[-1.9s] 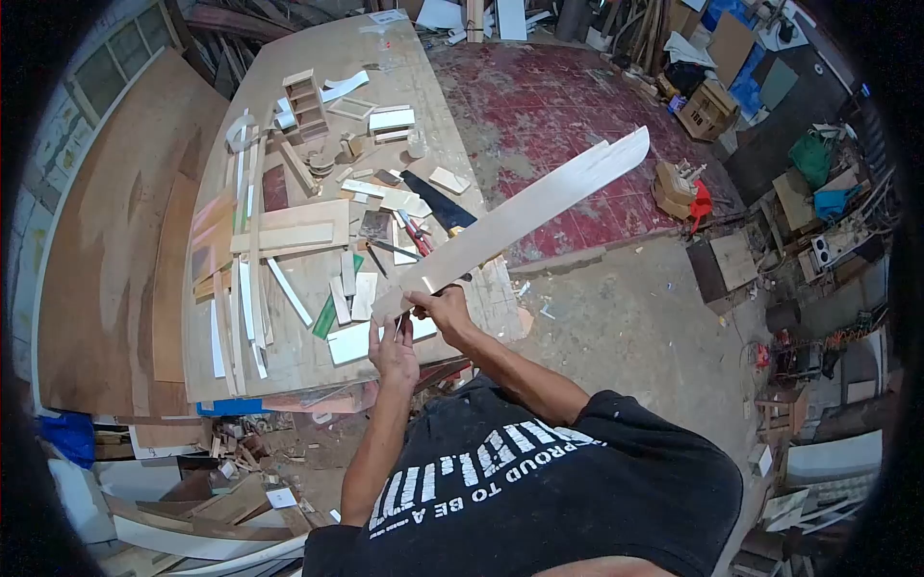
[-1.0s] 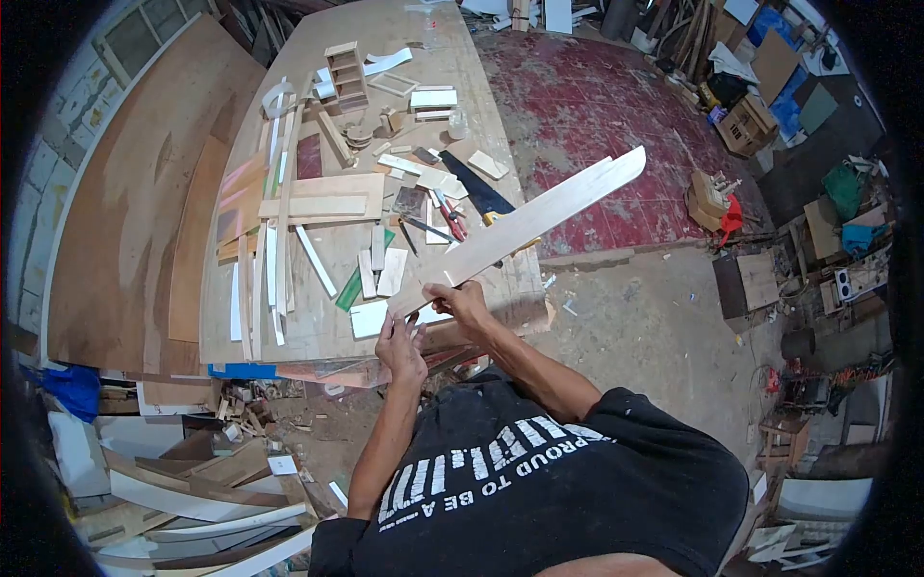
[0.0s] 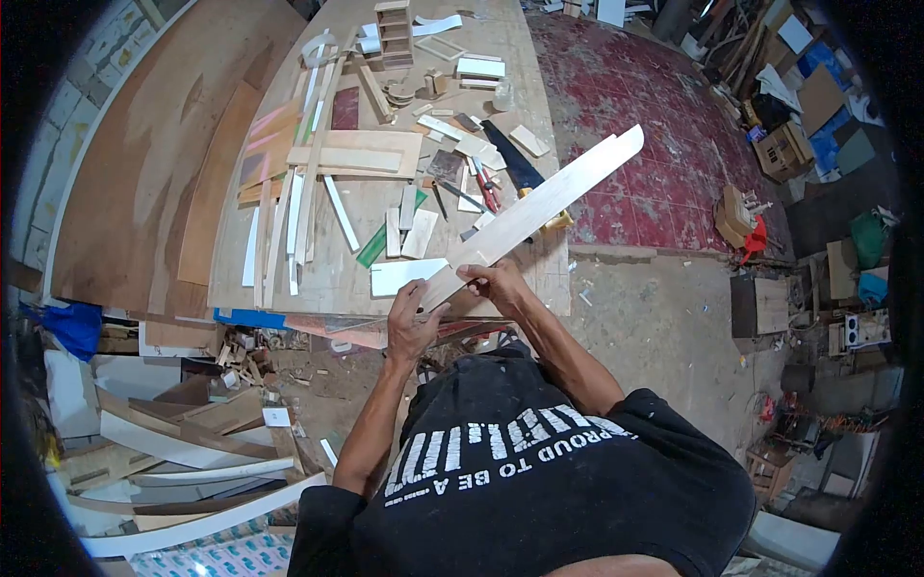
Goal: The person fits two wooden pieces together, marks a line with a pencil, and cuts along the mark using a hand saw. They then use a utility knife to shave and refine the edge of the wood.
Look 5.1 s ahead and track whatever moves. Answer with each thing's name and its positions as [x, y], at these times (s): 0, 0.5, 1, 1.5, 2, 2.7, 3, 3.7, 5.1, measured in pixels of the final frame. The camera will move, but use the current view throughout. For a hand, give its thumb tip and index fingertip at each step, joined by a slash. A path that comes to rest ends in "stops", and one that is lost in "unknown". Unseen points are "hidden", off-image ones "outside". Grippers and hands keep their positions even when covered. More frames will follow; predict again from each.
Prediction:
long wooden plank with curved tip: [537, 211] [534, 206] [539, 198] [526, 200] [536, 209] [543, 212] [517, 216] [531, 221] [639, 231]
short wooden block: [448, 280] [446, 279] [448, 275] [442, 274] [432, 263] [445, 250] [447, 246] [466, 241] hidden
left hand: [444, 308]/[427, 282] [443, 309]/[423, 283] [443, 307]/[422, 279] [435, 291]/[436, 281] [423, 281]/[401, 265] [433, 285]/[414, 266] [432, 271]/[405, 241] [450, 261]/[431, 231] [529, 287]/[520, 262]
right hand: [462, 268]/[464, 270] [462, 266]/[463, 268] [461, 266]/[462, 264] [461, 261]/[461, 258] [460, 250]/[462, 250] [475, 238]/[480, 244] [478, 230]/[481, 234] [503, 227]/[506, 231] [531, 263]/[537, 258]

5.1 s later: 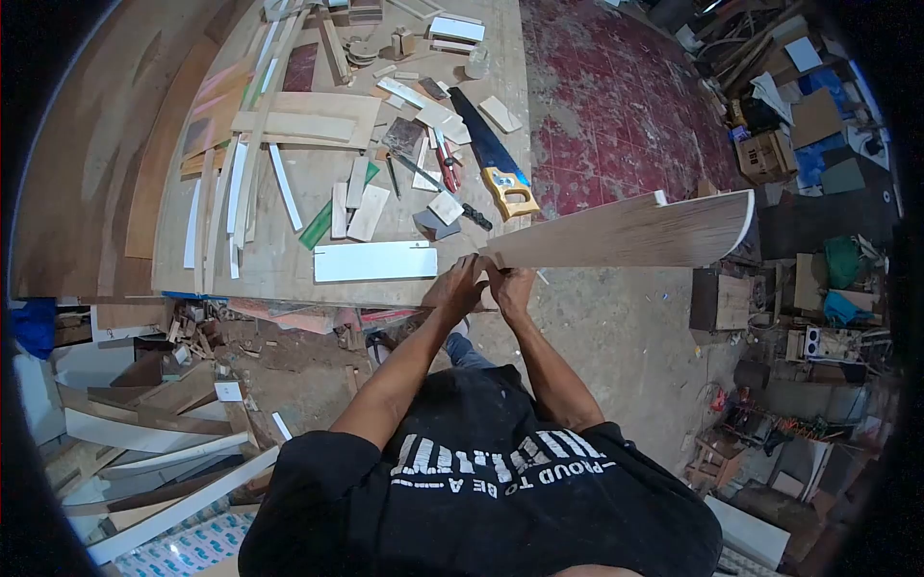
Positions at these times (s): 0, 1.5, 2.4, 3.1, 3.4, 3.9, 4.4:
long wooden plank with curved tip: [614, 235] [588, 284] [590, 265] [579, 230] [599, 187] [511, 158] [358, 192]
short wooden block: hidden hidden hidden hidden hidden [442, 317] [392, 366]
left hand: [485, 281]/[477, 254] [485, 269]/[481, 254] [483, 270]/[483, 251] [492, 258]/[482, 249] [484, 273]/[467, 235] [445, 342]/[442, 286] [404, 368]/[385, 328]
right hand: [489, 259]/[496, 253] [480, 266]/[491, 261] [483, 263]/[491, 257] [493, 265]/[489, 258] [491, 273]/[490, 265] [441, 324]/[442, 320] [387, 356]/[388, 350]

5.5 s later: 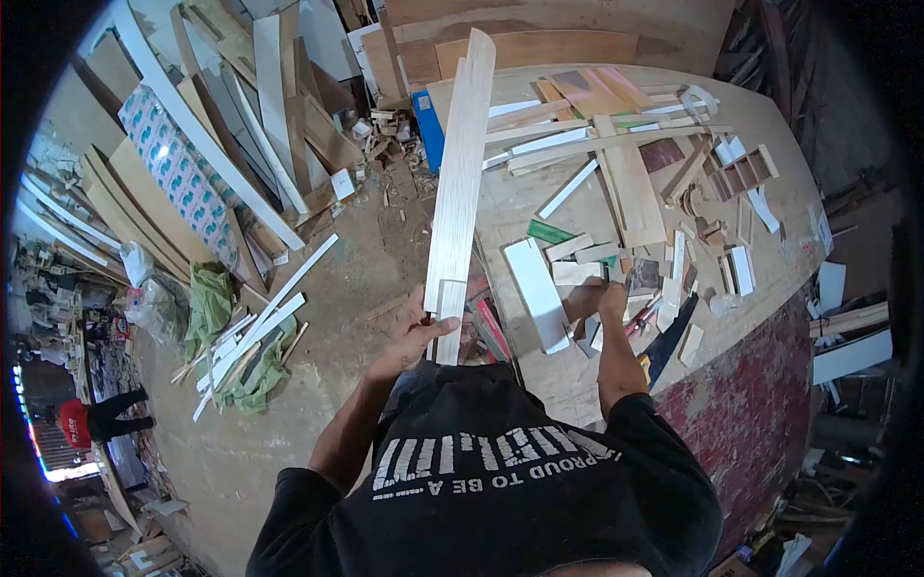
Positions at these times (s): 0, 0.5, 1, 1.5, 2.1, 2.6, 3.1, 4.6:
long wooden plank with curved tip: [459, 176] [548, 161] [597, 173] [612, 177] [609, 181] [600, 179] [599, 174] [585, 167]
short wooden block: [449, 320] [499, 304] [523, 310] [523, 307] [514, 311] [529, 288] [533, 278] [532, 279]
dark pencil: [606, 276] [585, 261] [588, 279] [585, 286] [579, 287] [581, 307] [540, 293] [589, 311]
left hand: [458, 321]/[450, 285] [506, 306]/[505, 272] [532, 311]/[535, 273] [531, 313]/[537, 275] [519, 317]/[529, 280] [526, 308]/[533, 272] [527, 296]/[531, 265] [529, 299]/[531, 267]
right hand: [605, 287]/[607, 283] [579, 262]/[572, 256] [577, 281]/[572, 274] [574, 288]/[571, 278] [569, 288]/[566, 279] [571, 309]/[573, 298] [535, 296]/[540, 276] [573, 289]/[583, 288]

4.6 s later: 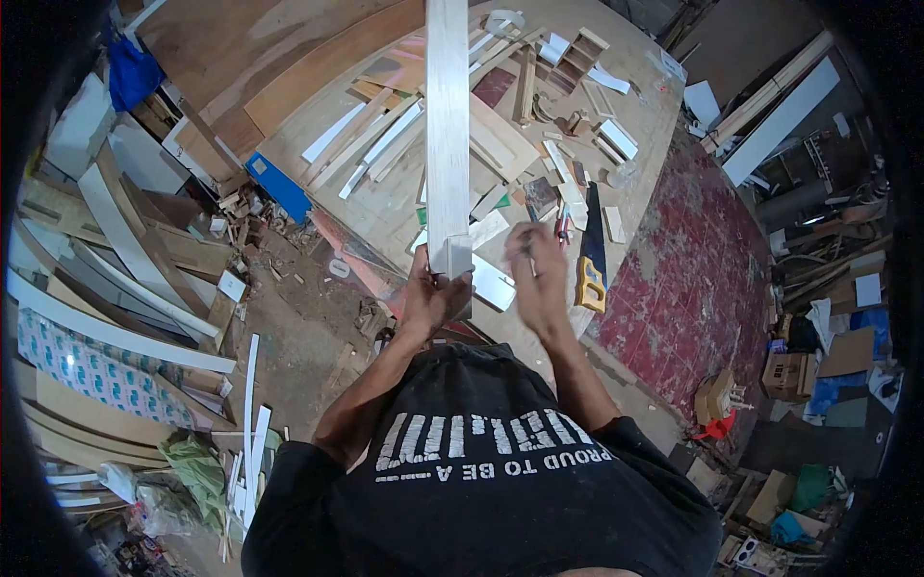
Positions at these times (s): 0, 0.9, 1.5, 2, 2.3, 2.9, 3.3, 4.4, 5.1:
long wooden plank with curved tip: [448, 137] [393, 114] [403, 125] [396, 162] [394, 192] [364, 265] [395, 329] [384, 358] [394, 350]
short wooden block: [459, 260] [456, 249] [496, 280] [527, 273] [522, 266] [503, 286] [491, 304] [492, 266] [489, 272]
dark pencil: [530, 255] [498, 276] [541, 300] [569, 293] [573, 289] [560, 289] [549, 286] [503, 296] [540, 289]
left hand: [468, 278]/[452, 251] [468, 253]/[441, 226] [488, 257]/[480, 234] [499, 241]/[486, 223] [496, 241]/[484, 225] [454, 295]/[446, 286] [478, 312]/[477, 310] [480, 276]/[477, 287] [480, 286]/[477, 288]
right hand: [505, 246]/[512, 240] [471, 279]/[468, 287] [510, 309]/[501, 297] [541, 281]/[538, 287] [542, 275]/[542, 283] [525, 292]/[524, 294] [513, 306]/[511, 301] [488, 291]/[482, 295] [518, 279]/[523, 281]

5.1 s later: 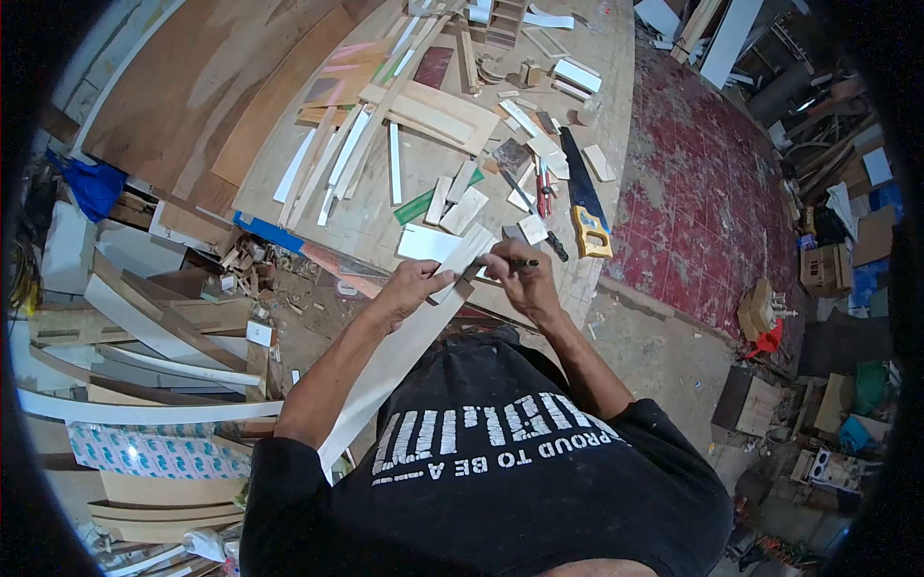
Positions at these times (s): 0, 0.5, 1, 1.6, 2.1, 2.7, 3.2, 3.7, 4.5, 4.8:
long wooden plank with curved tip: [390, 361] [396, 350] [395, 352] [388, 352] [395, 345] [384, 365] [383, 374] [388, 370] [404, 356] [418, 367]
short wooden block: [461, 258] [463, 255] [466, 251] [465, 246] [465, 244] [463, 236] [464, 236] [463, 242] [470, 257] [497, 294]
dark pencil: [513, 263] [520, 258] [521, 259] [481, 299] [516, 257] [458, 293] [458, 300] [472, 305] [548, 239] [541, 258]
left hand: [454, 276]/[456, 277] [453, 271]/[456, 275] [457, 267]/[459, 271] [452, 261]/[454, 263] [456, 259]/[457, 264] [454, 248]/[453, 254] [452, 251]/[453, 259] [452, 251]/[453, 260] [466, 273]/[466, 279] [496, 310]/[493, 306]
right hand: [486, 260]/[493, 260] [507, 254]/[511, 246] [508, 254]/[508, 243] [465, 298]/[459, 286] [499, 250]/[497, 241] [456, 314]/[444, 295] [450, 316]/[433, 288] [464, 320]/[451, 299] [538, 239]/[535, 236] [529, 293]/[525, 255]

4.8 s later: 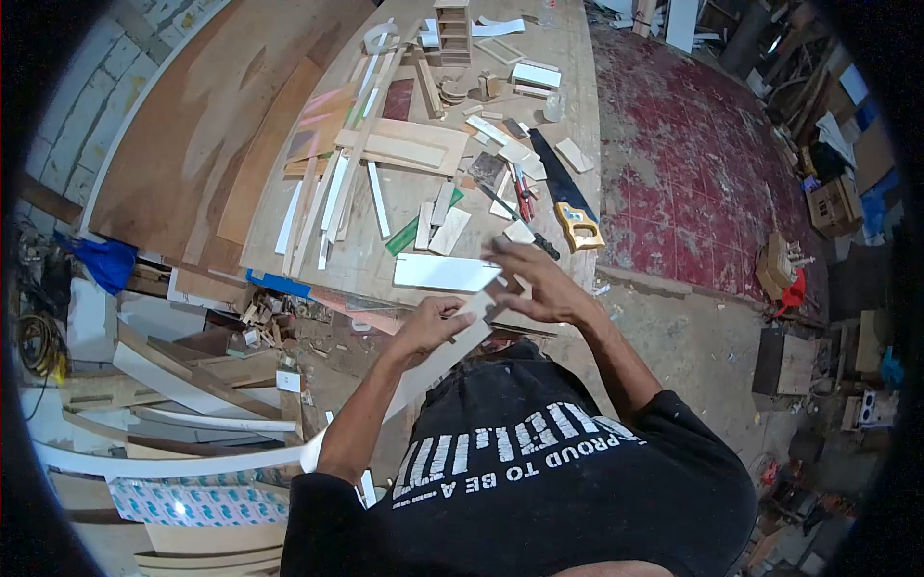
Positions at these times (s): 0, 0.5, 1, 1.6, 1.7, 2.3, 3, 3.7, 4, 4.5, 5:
long wooden plank with curved tip: [411, 382] [431, 412] [421, 386] [338, 343] [336, 364] [337, 360] [363, 342] [477, 305] [493, 310] [491, 303] [488, 294]
short wooden block: [481, 303] [512, 332] [549, 251] [446, 241] [435, 221] [425, 207] stops
dark pencil: [520, 260] [515, 294] hidden hidden hidden [464, 256] [389, 209] stops
white rectangular notched board: [446, 273] [446, 273] [446, 273] [446, 273] [446, 273] [446, 273] [446, 273] [446, 273] [451, 273] [451, 263] [444, 252]
left hand: [475, 317]/[475, 315] [507, 361]/[505, 339] [474, 355]/[472, 311] [356, 310]/[355, 285] [354, 325]/[355, 305] [351, 330]/[348, 330] [408, 322]/[403, 300] [525, 309]/[531, 287] [466, 283]/[484, 256] [459, 282]/[479, 249] [472, 287]/[482, 264]
right hand: [501, 295]/[489, 259] [537, 337]/[523, 310] [562, 267]/[559, 259] [451, 243]/[454, 239] [437, 229]/[440, 227] [448, 261]/[447, 250] [489, 273]/[499, 256] [561, 323]/[561, 300] [564, 322]/[562, 303] [562, 318]/[561, 298] [561, 286]/[562, 260]

